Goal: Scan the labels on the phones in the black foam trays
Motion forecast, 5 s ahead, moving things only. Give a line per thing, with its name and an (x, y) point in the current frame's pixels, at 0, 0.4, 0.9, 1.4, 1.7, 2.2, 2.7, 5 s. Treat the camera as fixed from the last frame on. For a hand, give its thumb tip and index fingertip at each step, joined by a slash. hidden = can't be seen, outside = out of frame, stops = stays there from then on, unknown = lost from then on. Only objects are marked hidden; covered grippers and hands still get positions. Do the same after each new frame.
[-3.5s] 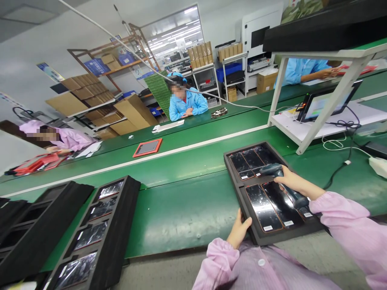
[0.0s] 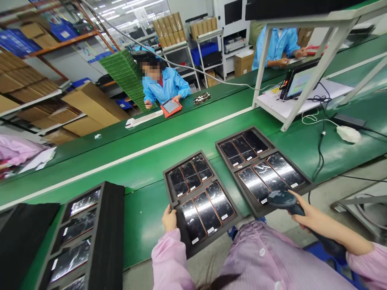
black handheld barcode scanner: (299, 213) (304, 218) (319, 211) (331, 198) (322, 188) (278, 151) (272, 154) (256, 163)
left hand: (173, 209)/(171, 200) (224, 189)/(220, 180) (245, 192)/(233, 178) (243, 192)/(231, 179) (243, 193)/(231, 180) (244, 193)/(232, 180) (244, 193)/(232, 180) (167, 219)/(166, 210)
right hand: (291, 214)/(286, 190) (296, 217)/(292, 193) (311, 210)/(305, 190) (322, 198)/(318, 181) (312, 186)/(308, 170) (272, 153)/(272, 143) (266, 158)/(264, 148) (251, 167)/(248, 159)

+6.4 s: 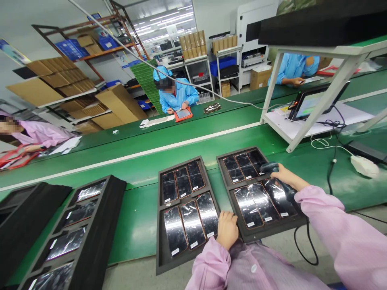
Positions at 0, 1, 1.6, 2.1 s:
black handheld barcode scanner: (278, 174) (317, 233) (304, 242) (298, 246)
right hand: (269, 175)/(269, 167) (309, 230)/(305, 212) (295, 240)/(292, 218) (288, 244)/(287, 219)

